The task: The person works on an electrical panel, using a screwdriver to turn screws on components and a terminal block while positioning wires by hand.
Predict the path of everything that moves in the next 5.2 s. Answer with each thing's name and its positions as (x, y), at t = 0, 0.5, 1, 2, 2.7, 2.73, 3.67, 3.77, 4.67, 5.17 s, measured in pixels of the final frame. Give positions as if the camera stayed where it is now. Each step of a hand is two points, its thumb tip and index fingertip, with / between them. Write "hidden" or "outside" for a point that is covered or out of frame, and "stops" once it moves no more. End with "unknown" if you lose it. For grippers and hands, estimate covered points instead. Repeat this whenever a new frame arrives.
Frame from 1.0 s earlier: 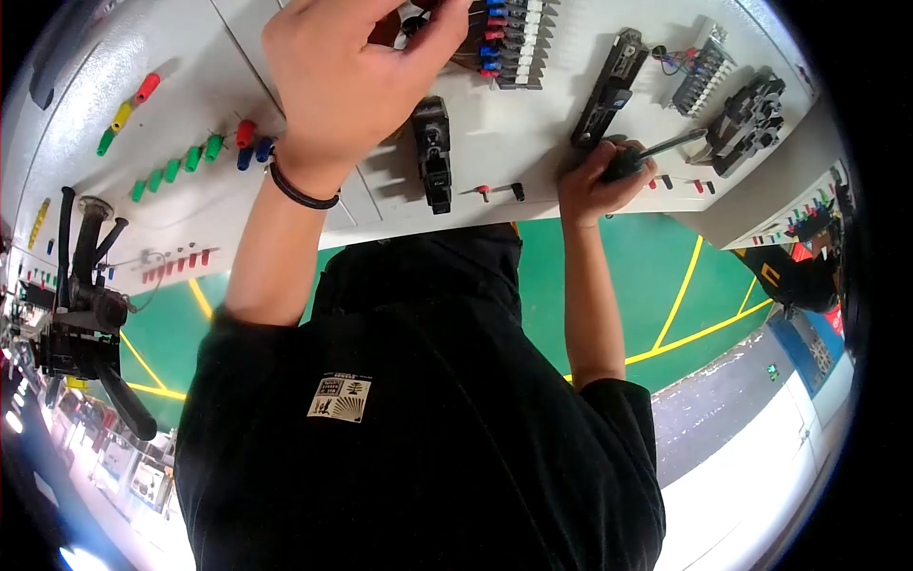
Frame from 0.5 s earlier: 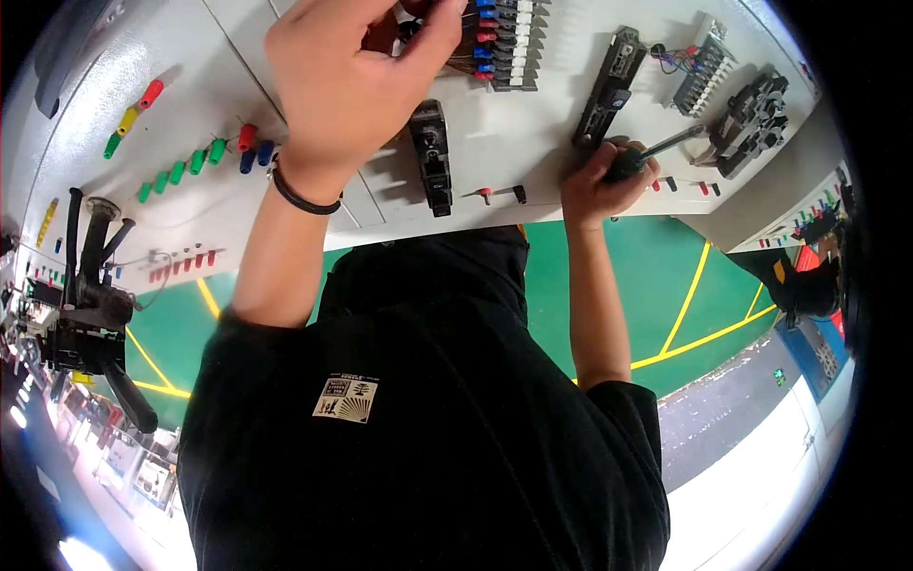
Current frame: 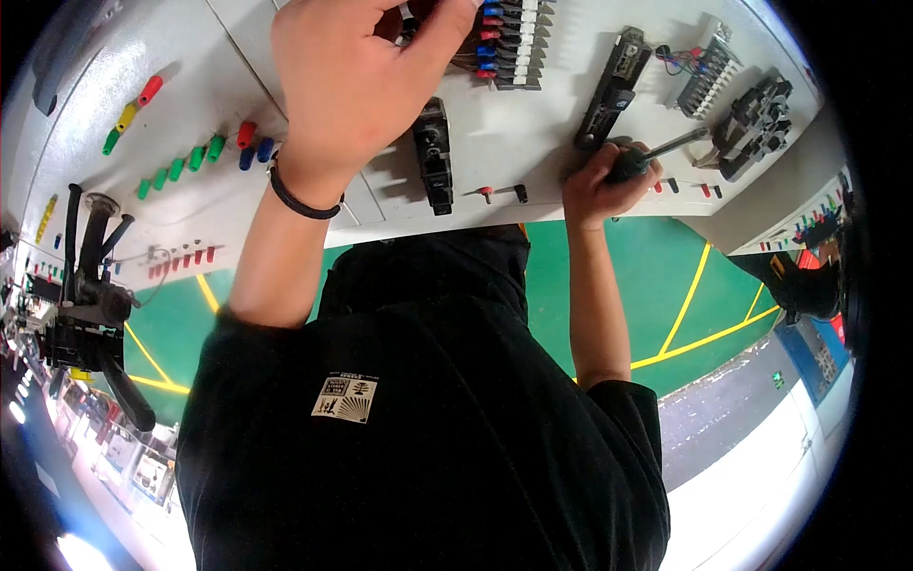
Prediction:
green-handled screwdriver: (648, 157) (646, 158) (648, 161) (692, 154) (696, 167) (692, 164) (708, 102) (721, 116) (818, 270) (695, 156)
right hand: (608, 142)/(619, 150) (610, 143)/(620, 151) (612, 143)/(624, 151) (668, 189)/(712, 168) (713, 250)/(741, 214) (710, 248)/(739, 208) (748, 164)/(724, 103) (780, 166)/(746, 159) unknown

